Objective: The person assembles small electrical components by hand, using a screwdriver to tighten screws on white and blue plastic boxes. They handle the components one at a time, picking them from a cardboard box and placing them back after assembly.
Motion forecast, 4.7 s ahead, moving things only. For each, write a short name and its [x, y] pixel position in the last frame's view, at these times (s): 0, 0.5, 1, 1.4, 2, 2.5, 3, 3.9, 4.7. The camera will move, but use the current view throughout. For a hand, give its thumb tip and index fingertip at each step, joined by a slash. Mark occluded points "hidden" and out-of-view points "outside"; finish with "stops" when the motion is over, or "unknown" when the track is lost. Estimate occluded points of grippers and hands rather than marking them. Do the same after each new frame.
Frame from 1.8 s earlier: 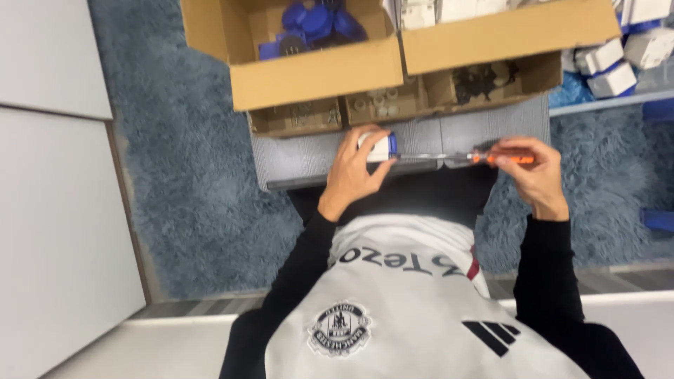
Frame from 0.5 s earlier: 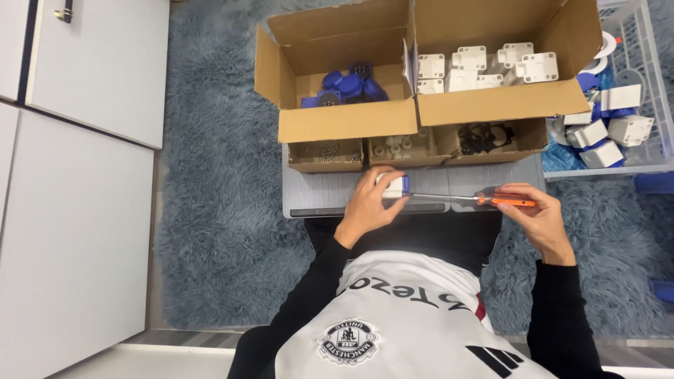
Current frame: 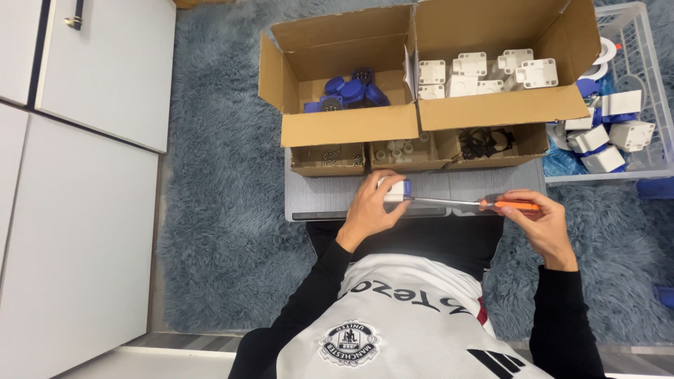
orange-handled screwdriver: [477, 204] [477, 204] [478, 203] [478, 202] [477, 204] [477, 203] [478, 206] [502, 203] [491, 202]
left hand: [407, 202]/[403, 179] [404, 202]/[403, 176] [404, 202]/[400, 175] [403, 202]/[399, 176] [402, 201]/[398, 175] [403, 201]/[398, 175] [404, 202]/[399, 176] [344, 161]/[343, 160] [406, 207]/[398, 179]
right hand: [503, 209]/[504, 198] [504, 207]/[502, 201] [507, 199]/[502, 199] [503, 211]/[505, 197] [504, 212]/[506, 197] [505, 208]/[507, 197] [506, 211]/[502, 204] [534, 219]/[540, 203] [535, 205]/[535, 201]

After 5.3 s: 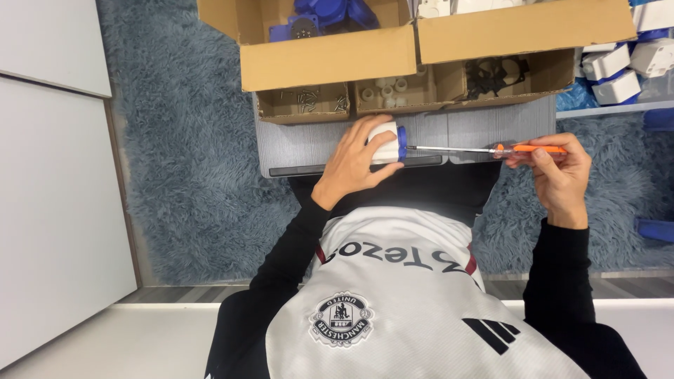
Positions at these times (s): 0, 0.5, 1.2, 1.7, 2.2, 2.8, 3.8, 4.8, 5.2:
left hand: [400, 163]/[394, 137] [399, 157]/[401, 133] [399, 156]/[401, 133] [398, 157]/[400, 134] [398, 157]/[400, 133] [397, 157]/[399, 133] [398, 158]/[400, 135] [399, 157]/[406, 130] [398, 152]/[405, 130]
right hand: [536, 150]/[535, 146] [530, 149]/[529, 145] [523, 140]/[519, 142] [507, 162]/[515, 147] [509, 149]/[510, 146] [512, 147]/[511, 143] [512, 145]/[506, 145] [509, 154]/[504, 144] [507, 153]/[509, 143]

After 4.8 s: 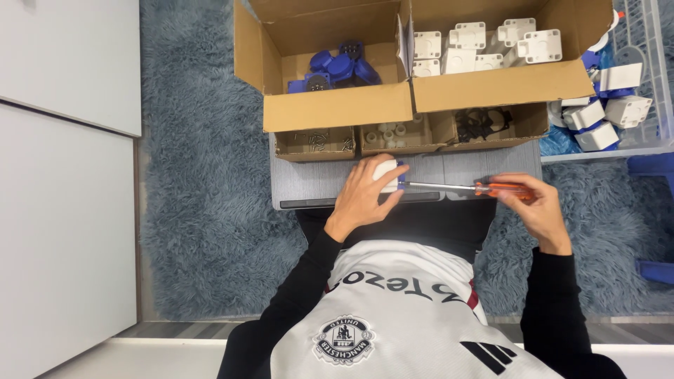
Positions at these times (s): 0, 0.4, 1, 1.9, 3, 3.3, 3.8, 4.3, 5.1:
orange-handled screwdriver: [472, 187] [471, 188] [472, 189] [472, 187] [474, 187] [478, 188] [490, 187] [497, 185] [485, 185]
left hand: [400, 191]/[406, 168] [399, 187]/[405, 167] [398, 187]/[405, 167] [397, 187]/[406, 167] [400, 187]/[405, 168] [401, 184]/[405, 171] [376, 168]/[375, 163] [345, 151]/[337, 154] [401, 190]/[392, 169]
right hand: [500, 191]/[496, 182] [499, 190]/[500, 181] [501, 189]/[501, 183] [499, 192]/[498, 179] [503, 195]/[505, 187] [508, 196]/[512, 188] [527, 194]/[529, 186] [534, 196]/[536, 186] [531, 186]/[530, 182]

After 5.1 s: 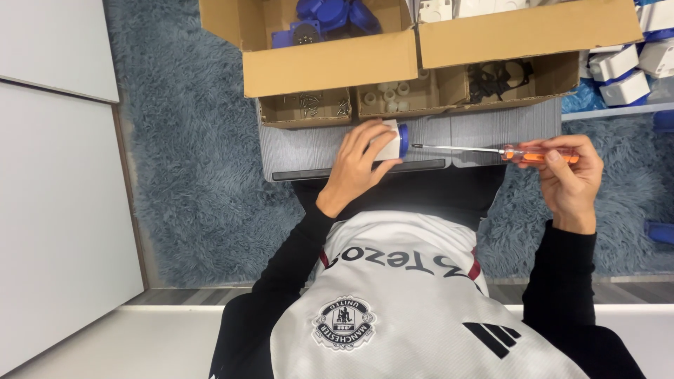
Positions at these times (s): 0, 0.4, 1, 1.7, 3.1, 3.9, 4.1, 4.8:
orange-handled screwdriver: [496, 151] [492, 154] [486, 159] stops
left hand: [403, 159]/[393, 136] [406, 161]/[394, 152] [402, 158]/[406, 147] stops
right hand: [549, 152]/[548, 147] [542, 154]/[543, 149] [532, 157]/[531, 152] [515, 169]/[519, 157] [516, 158]/[518, 150] [518, 164]/[526, 149] [519, 155]/[513, 146] [521, 149]/[516, 149]

